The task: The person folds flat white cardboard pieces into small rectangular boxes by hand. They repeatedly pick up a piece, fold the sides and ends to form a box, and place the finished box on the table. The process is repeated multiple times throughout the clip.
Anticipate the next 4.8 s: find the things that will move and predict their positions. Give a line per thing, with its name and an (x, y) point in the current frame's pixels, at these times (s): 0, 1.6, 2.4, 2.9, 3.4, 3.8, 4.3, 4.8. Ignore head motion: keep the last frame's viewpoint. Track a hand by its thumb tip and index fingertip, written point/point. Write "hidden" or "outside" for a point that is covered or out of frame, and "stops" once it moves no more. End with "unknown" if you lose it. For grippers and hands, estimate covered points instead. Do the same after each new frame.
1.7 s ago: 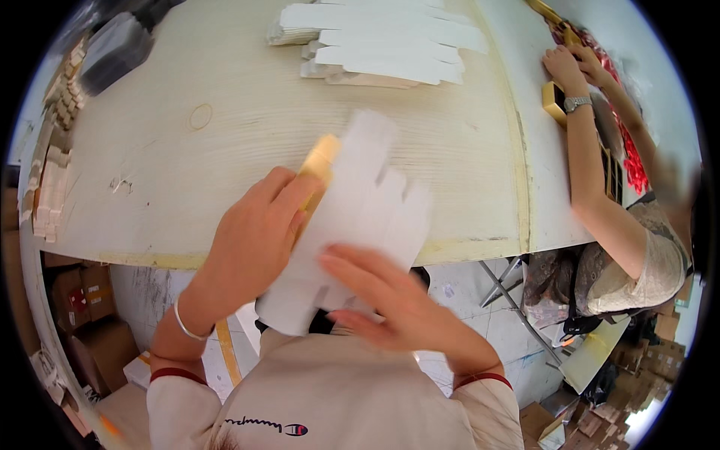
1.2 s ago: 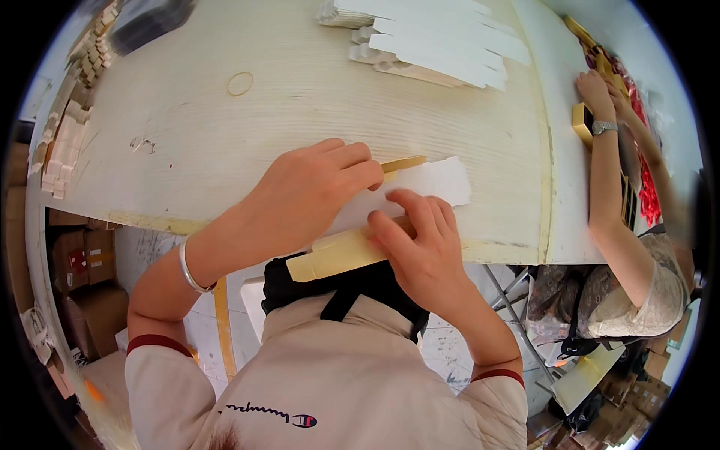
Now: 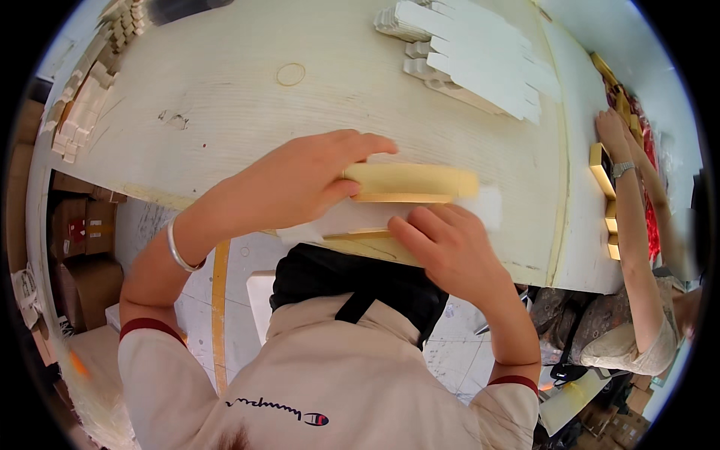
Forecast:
white and gold cardboard box: (388, 208) (497, 194) (504, 156) stops
plastic bag of dark trays: hidden hidden hidden hidden hidden outside (611, 66) (615, 66)
left hand: (340, 178)/(377, 154) (434, 243)/(455, 204) unknown
right hand: (411, 243)/(407, 226) (482, 232)/(492, 230) unknown

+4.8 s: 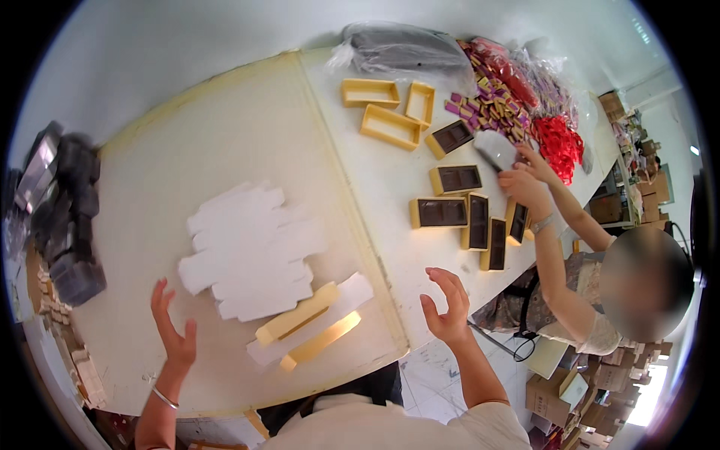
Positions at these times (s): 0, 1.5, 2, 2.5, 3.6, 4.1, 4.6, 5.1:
white and gold cardboard box: (312, 323) (312, 323) (312, 323) (309, 319) (297, 352) (298, 351) (295, 357) (288, 363)
left hand: (197, 319)/(175, 289) (213, 334)/(194, 311) (219, 335)/(201, 317) (307, 331)/(290, 306) (293, 370)/(294, 351) (294, 375)/(298, 363) (313, 371)/(312, 370) (306, 376)/(302, 378)

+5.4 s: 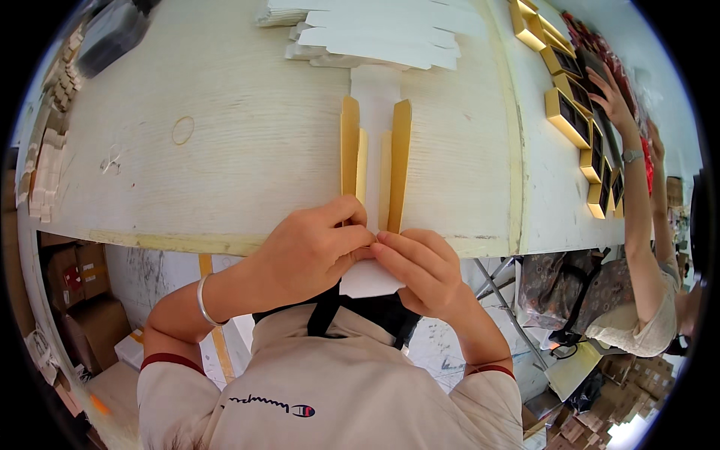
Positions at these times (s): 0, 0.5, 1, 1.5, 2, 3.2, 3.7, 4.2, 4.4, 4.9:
white and gold cardboard box: (374, 180) (373, 165) (366, 160) (362, 162) (374, 168) (367, 199) (343, 193) (342, 185) (346, 183) (347, 180)
left hand: (367, 253)/(365, 243) (367, 242)/(368, 214) (347, 246)/(357, 222) (339, 250)/(351, 239) (344, 242)/(346, 226) (297, 229)/(317, 179) (318, 264)/(315, 241) (336, 251)/(340, 237) (341, 245)/(342, 237) (333, 249)/(331, 246)
right hand: (389, 258)/(380, 243) (389, 237)/(393, 214) (383, 247)/(378, 218) (384, 256)/(376, 236) (374, 254)/(381, 246) (410, 239)/(407, 198) (399, 254)/(369, 227) (359, 247)/(371, 238) (361, 252)/(373, 240) (380, 279)/(360, 253)

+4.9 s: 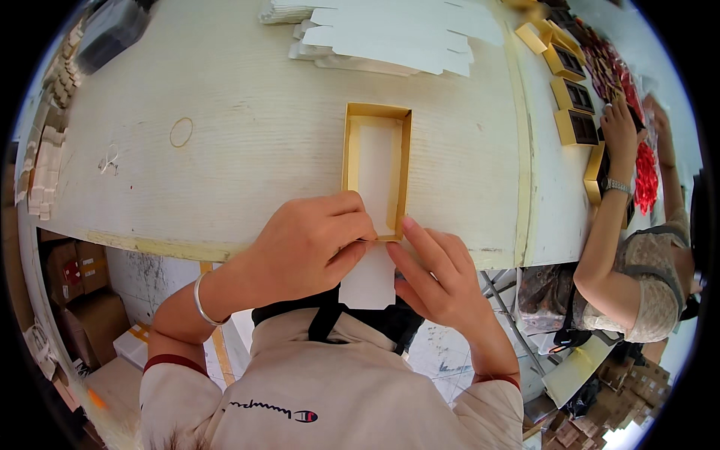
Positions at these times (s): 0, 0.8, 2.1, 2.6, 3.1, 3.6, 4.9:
white and gold cardboard box: (376, 180) (375, 167) (372, 161) (568, 24) stops
white and gold cardboard box: hidden hidden (384, 7) (384, 7) outside (356, 203) (353, 219)
left hand: (363, 245)/(364, 241) (361, 238)/(370, 224) (352, 235)/(364, 224) unknown
right hand: (405, 274)/(390, 249) (389, 240)/(391, 217) (388, 246)/(382, 235) (455, 75)/(476, 17) (487, 75)/(483, 56) (385, 285)/(395, 272) (325, 282)/(319, 217)

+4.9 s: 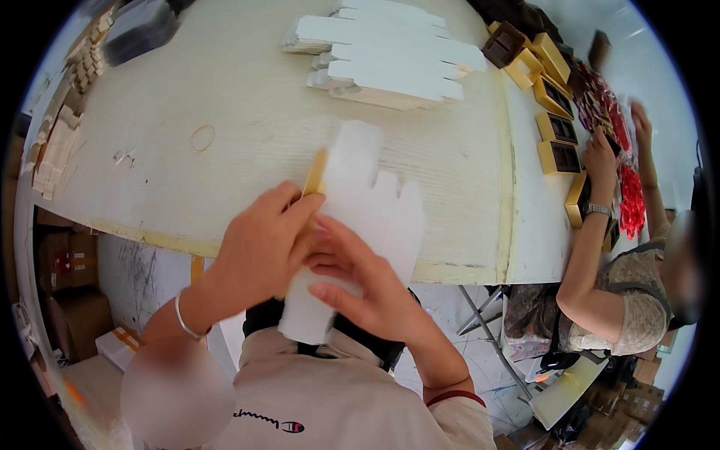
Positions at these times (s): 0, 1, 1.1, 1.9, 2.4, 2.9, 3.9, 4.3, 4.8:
white and gold cardboard box: (351, 231) (338, 232) (335, 228) (349, 228) (395, 239) (407, 238) (394, 229) (393, 227) (397, 218)
left hand: (305, 228)/(323, 206) (325, 210)/(334, 212) (309, 221)/(322, 219) (310, 272)/(304, 248) (298, 307)/(349, 266) (337, 262)/(359, 255) (386, 282)/(385, 277) (382, 282)/(388, 277) (391, 316)/(392, 269)
right hand: (322, 285)/(321, 227) (341, 269)/(344, 261) (342, 250)/(342, 246) (383, 241)/(384, 232) (388, 289)/(393, 276) (388, 304)/(404, 291) (398, 284)/(408, 269) (410, 295)/(406, 290) (410, 298)/(408, 285)

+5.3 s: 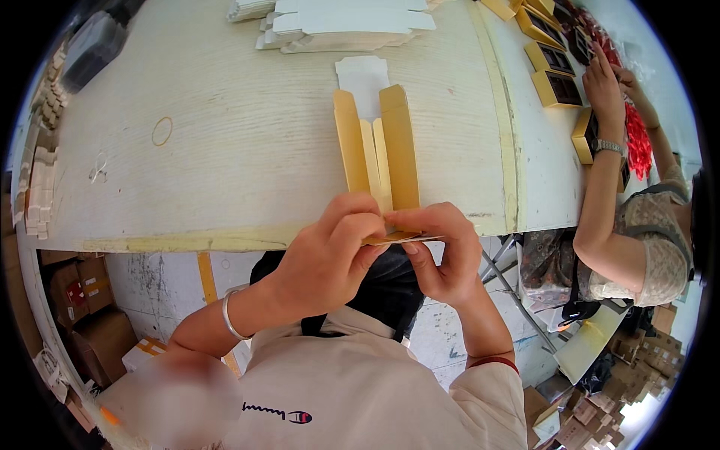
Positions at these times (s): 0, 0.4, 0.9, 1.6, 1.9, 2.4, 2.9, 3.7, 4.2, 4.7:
white and gold cardboard box: (378, 163) (379, 160) (382, 164) (391, 155) (393, 151) (388, 151) (387, 153) (374, 150) (365, 167) (356, 158)
left hand: (381, 246)/(374, 233) (372, 247)/(374, 234) (354, 258)/(360, 232) (371, 231)/(364, 221) (370, 224)/(375, 207) (351, 238)/(364, 223) (349, 237)/(360, 227) (317, 201)/(344, 169) (306, 234)/(336, 207) (346, 216)/(351, 205)
right hand: (394, 241)/(404, 214) (395, 251)/(405, 237) (398, 251)/(408, 239) (401, 225)/(411, 198) (393, 226)/(398, 203) (396, 239)/(396, 225) (405, 244)/(406, 232) (375, 239)/(379, 206) (386, 233)/(375, 214) (367, 214)/(373, 208)

